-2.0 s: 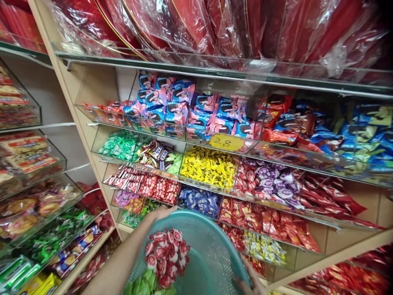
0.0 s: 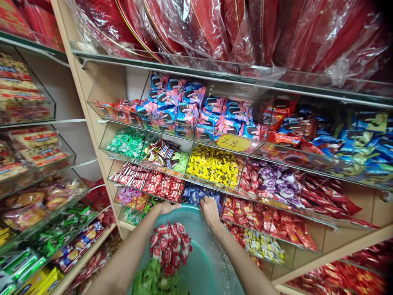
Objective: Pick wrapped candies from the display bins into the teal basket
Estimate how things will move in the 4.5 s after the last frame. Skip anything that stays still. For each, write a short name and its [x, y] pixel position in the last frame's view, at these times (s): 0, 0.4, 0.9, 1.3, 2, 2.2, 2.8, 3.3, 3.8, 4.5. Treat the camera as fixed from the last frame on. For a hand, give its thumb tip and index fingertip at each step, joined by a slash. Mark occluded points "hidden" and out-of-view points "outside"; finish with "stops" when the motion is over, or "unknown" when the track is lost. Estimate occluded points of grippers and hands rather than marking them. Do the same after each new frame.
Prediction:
blue wrapped candy: hidden hidden [203, 203] [198, 245] stops
blue wrapped candy: hidden hidden hidden hidden hidden hidden [214, 201] [213, 202] [206, 216] [196, 237]
right hand: [202, 204]/[201, 206] [203, 202]/[203, 205] [204, 204]/[202, 204] [202, 235]/[201, 239] [197, 234]/[195, 236] [199, 223]/[198, 226] [213, 203]/[210, 202] [215, 202]/[212, 203] unknown

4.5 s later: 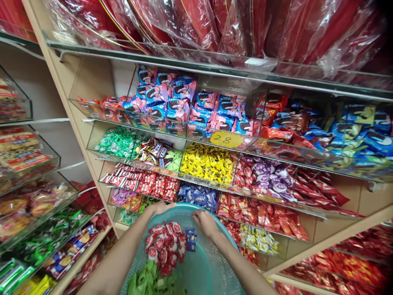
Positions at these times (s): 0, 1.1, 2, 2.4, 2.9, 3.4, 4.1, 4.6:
blue wrapped candy: hidden [204, 204] [195, 222] [191, 230] stops
right hand: [195, 216]/[194, 219] [205, 196]/[204, 204] unknown

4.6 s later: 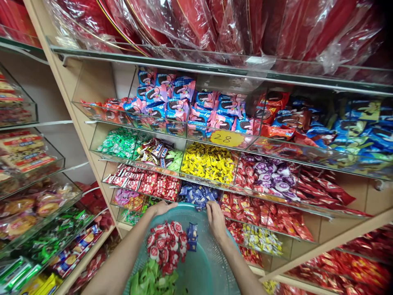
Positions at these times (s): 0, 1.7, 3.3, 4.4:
blue wrapped candy: [206, 204] [196, 215] [193, 222] [185, 223]
right hand: [208, 207]/[205, 205] [198, 213]/[194, 211] [194, 215]/[192, 218] [191, 206]/[187, 206]

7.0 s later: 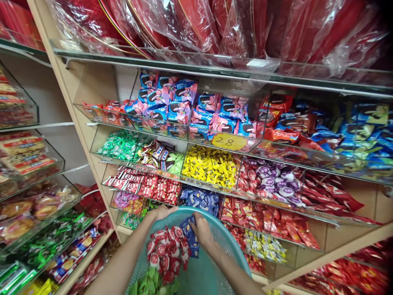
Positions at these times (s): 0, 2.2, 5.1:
blue wrapped candy: hidden [203, 234] [207, 226]
right hand: [194, 223]/[192, 215] [202, 239]/[205, 231] [206, 231]/[208, 227]

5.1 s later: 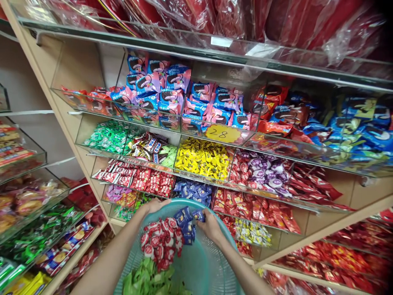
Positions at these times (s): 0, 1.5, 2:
blue wrapped candy: [199, 216] [196, 225] [195, 227]
right hand: [198, 221]/[199, 217] [196, 233]/[197, 228] [196, 235]/[197, 228]

